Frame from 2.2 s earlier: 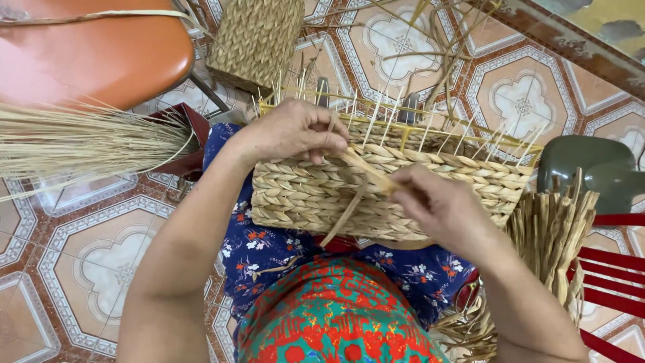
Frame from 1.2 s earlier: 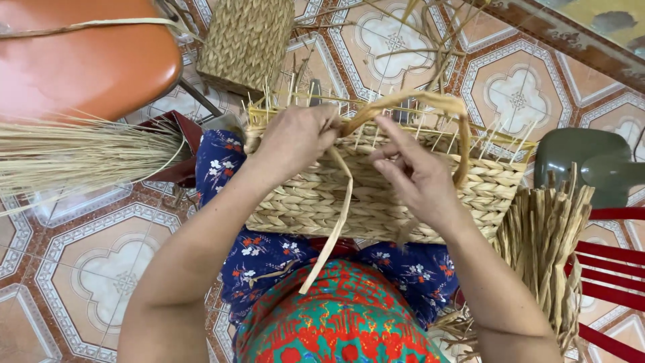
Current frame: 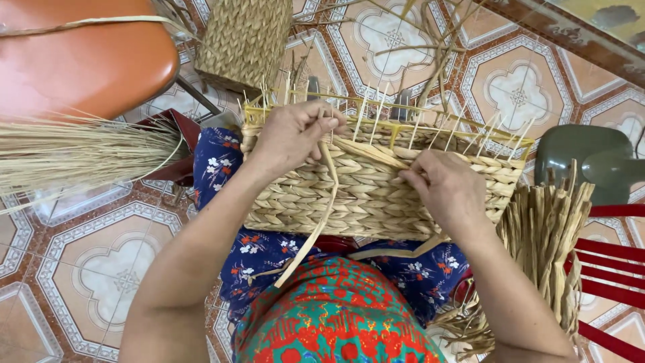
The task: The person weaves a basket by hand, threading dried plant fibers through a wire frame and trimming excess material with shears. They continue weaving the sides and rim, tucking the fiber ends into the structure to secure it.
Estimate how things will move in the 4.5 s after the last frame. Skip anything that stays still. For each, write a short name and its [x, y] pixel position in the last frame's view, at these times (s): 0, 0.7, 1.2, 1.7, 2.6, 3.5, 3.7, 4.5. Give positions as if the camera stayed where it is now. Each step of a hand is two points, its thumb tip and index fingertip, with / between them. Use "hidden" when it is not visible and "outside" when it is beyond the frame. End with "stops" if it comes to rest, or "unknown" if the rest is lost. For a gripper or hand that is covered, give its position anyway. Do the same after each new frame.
long golden fiber strand: [413, 173] [411, 195] [399, 222] [406, 229] stops
short pale fiber strand: [324, 217] [408, 113] [373, 138] [396, 151] [421, 181] [421, 181] [421, 181] [446, 192]
left hand: [332, 123]/[340, 124] [352, 141]/[352, 136] [349, 131]/[347, 129] [297, 107]/[300, 89] [263, 125]/[258, 98] [253, 125]/[253, 106] [341, 160]/[343, 151] [349, 172]/[351, 168]
right hand: [405, 175]/[419, 171] [383, 135]/[373, 111] [373, 152]/[381, 128] [437, 153]/[441, 148] [498, 211]/[498, 199] unknown

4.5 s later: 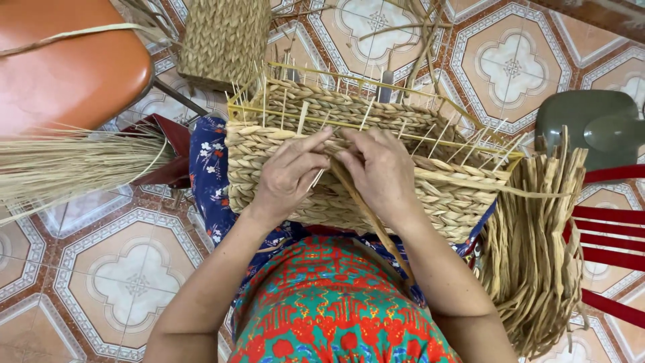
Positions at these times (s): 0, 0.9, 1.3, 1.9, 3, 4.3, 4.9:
long golden fiber strand: [378, 227] [421, 143] [495, 152] [457, 147] [430, 180] [469, 199] [469, 199]
short pale fiber strand: [423, 174] [388, 169] [389, 173] hidden hidden hidden hidden
long tan fiber strand: [484, 187] [411, 179] [435, 196] [396, 217] [531, 203] [188, 104] [195, 92]
left hand: [322, 166]/[322, 162] [352, 144]/[344, 136] [343, 149]/[342, 138] [358, 149]/[352, 145] [376, 163]/[374, 148] [366, 147]/[359, 144] [365, 154]/[365, 147]
right hand: [340, 152]/[344, 133] [420, 176]/[420, 163] [511, 137]/[548, 98] [372, 175]/[371, 162] [417, 170]/[423, 149] [362, 131]/[340, 124] [372, 136]/[357, 130]

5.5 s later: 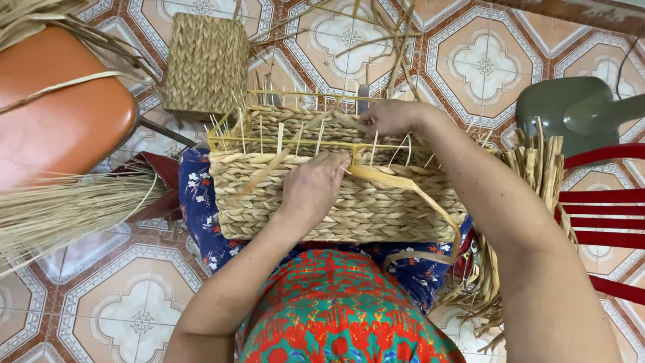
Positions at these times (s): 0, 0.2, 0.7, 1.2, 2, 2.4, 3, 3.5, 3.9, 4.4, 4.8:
long golden fiber strand: [428, 199] [428, 199] [428, 199] [428, 199] [428, 199] [428, 199] [428, 199] [428, 199] [408, 222] [435, 223] [396, 205]
long tan fiber strand: [267, 169] [318, 114] [497, 113] [396, 164] [348, 152] [415, 109] [403, 196] [443, 231] [431, 194] [395, 201] [374, 187]
left hand: [346, 165]/[345, 156] [346, 163]/[345, 156] [343, 167]/[344, 153] [383, 179]/[364, 158] [330, 186]/[326, 169] [327, 171]/[323, 155] [335, 167]/[340, 155] [327, 170]/[337, 154] [336, 179]/[363, 158] [354, 164]/[360, 156] [362, 156]/[362, 151]
right hand: [365, 140]/[361, 133] [376, 117]/[386, 122] [375, 138]/[367, 138] [383, 144]/[366, 141] [352, 140]/[354, 139] [323, 140]/[332, 137] [393, 222]/[397, 208] [490, 290]/[487, 254] [437, 227]/[432, 196] [388, 165]/[380, 134] [377, 193]/[372, 176]

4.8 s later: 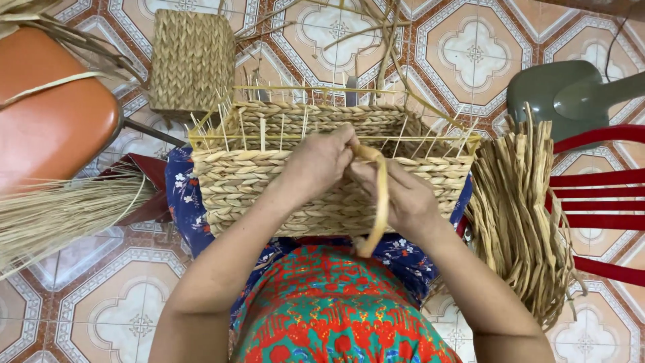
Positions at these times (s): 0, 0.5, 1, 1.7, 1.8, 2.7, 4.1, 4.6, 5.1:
long golden fiber strand: [382, 197] [453, 182] [472, 160] [462, 163] [464, 163] [406, 213] [432, 146] [454, 163] [445, 164]
long tan fiber strand: [363, 179] [399, 219] [371, 185] [413, 129] [407, 108] [439, 148] [417, 170] [393, 177] [414, 204]
left hand: [351, 149]/[351, 144] [356, 150]/[365, 145] [356, 142]/[356, 140] [353, 161]/[361, 148] [356, 159]/[364, 149] [375, 149]/[375, 145] [388, 159]/[377, 151] [378, 155]/[377, 149] [384, 156]/[382, 149]
right hand: [367, 186]/[360, 168] [453, 178]/[456, 165] [371, 202]/[376, 167] [376, 163]/[380, 140] [389, 161]/[389, 151] [426, 195]/[438, 187] [437, 169]/[435, 155] [402, 155]/[401, 147] [417, 173]/[426, 143]

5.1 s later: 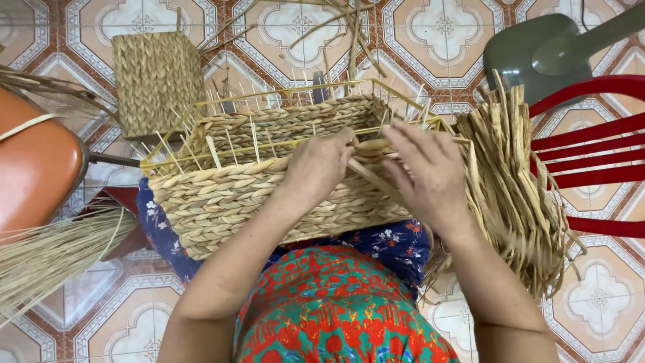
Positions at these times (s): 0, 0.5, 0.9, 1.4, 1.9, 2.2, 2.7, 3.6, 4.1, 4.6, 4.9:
long golden fiber strand: [413, 146] [420, 148] [409, 148] [398, 191] [398, 200] [402, 201] [422, 204] [456, 127] [426, 155] [420, 150] [416, 156]
long tan fiber strand: [393, 192] [397, 191] [399, 158] [419, 144] [415, 151] [436, 156] [442, 151] [408, 182] [415, 188] [406, 177] [430, 151]
left hand: [353, 148]/[350, 141] [331, 139]/[331, 133] [376, 168]/[373, 145] [352, 156]/[355, 141] [372, 153]/[379, 135] [372, 143]/[376, 142] [385, 173]/[386, 142] [381, 149]/[376, 140] [389, 146]/[397, 145] [373, 159]/[378, 129] [401, 163]/[395, 145]
right hand: [386, 160]/[387, 129] [417, 160]/[430, 146] [413, 163]/[414, 154] [379, 150]/[377, 136] [414, 160]/[417, 144] [425, 162]/[434, 158] [410, 190]/[404, 182] [434, 153]/[446, 120] [425, 160]/[438, 145] [417, 182]/[431, 168] [431, 156]/[432, 150]

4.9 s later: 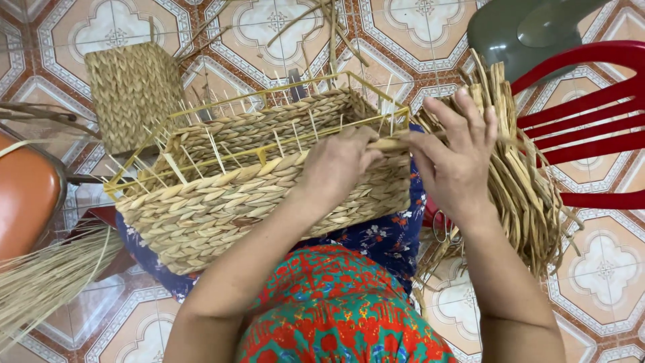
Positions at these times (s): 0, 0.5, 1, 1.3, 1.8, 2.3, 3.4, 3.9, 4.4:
long golden fiber strand: [398, 146] [375, 152] [398, 183] [407, 181] [416, 139] [416, 70] [424, 130] [410, 164] hidden
long tan fiber strand: [408, 139] [447, 84] [412, 134] [414, 135] [403, 140] [391, 145] [421, 153] [411, 134] [405, 91]
left hand: [380, 155]/[372, 137] [365, 135]/[362, 131] [373, 135]/[377, 131] [353, 137]/[347, 127] [398, 145]/[388, 134] [377, 132]/[374, 128] [382, 149]/[383, 113] [398, 162]/[390, 155] [395, 162]/[394, 133]
right hand: [409, 145]/[409, 138] [383, 145]/[382, 142] [415, 139]/[433, 128] [419, 138]/[436, 128] [424, 142]/[424, 135] [399, 135]/[398, 130] [431, 168]/[439, 157] [424, 122]/[428, 114] [403, 136]/[398, 124]

